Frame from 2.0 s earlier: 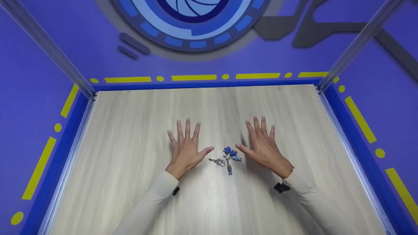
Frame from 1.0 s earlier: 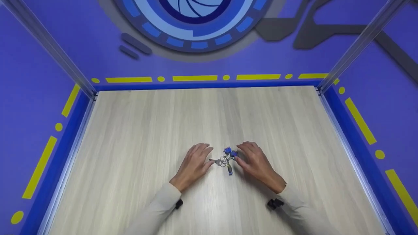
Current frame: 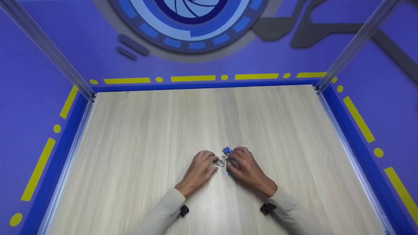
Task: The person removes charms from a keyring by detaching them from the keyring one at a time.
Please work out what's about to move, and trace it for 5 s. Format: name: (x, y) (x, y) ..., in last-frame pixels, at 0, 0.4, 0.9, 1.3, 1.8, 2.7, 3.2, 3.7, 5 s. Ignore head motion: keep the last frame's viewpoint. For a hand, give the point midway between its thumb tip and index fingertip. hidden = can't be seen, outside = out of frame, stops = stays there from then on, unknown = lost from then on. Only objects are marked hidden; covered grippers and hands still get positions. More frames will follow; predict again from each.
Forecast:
blue figure charm: (227, 151) (227, 151) (227, 151) (227, 151) (227, 151) (220, 159) hidden hidden hidden

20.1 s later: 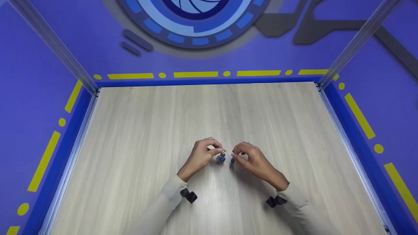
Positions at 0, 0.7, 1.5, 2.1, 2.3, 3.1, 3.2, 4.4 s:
right hand: (235, 158) (241, 154) (238, 150) (237, 148) (238, 146) (238, 148) (238, 149) (226, 156)

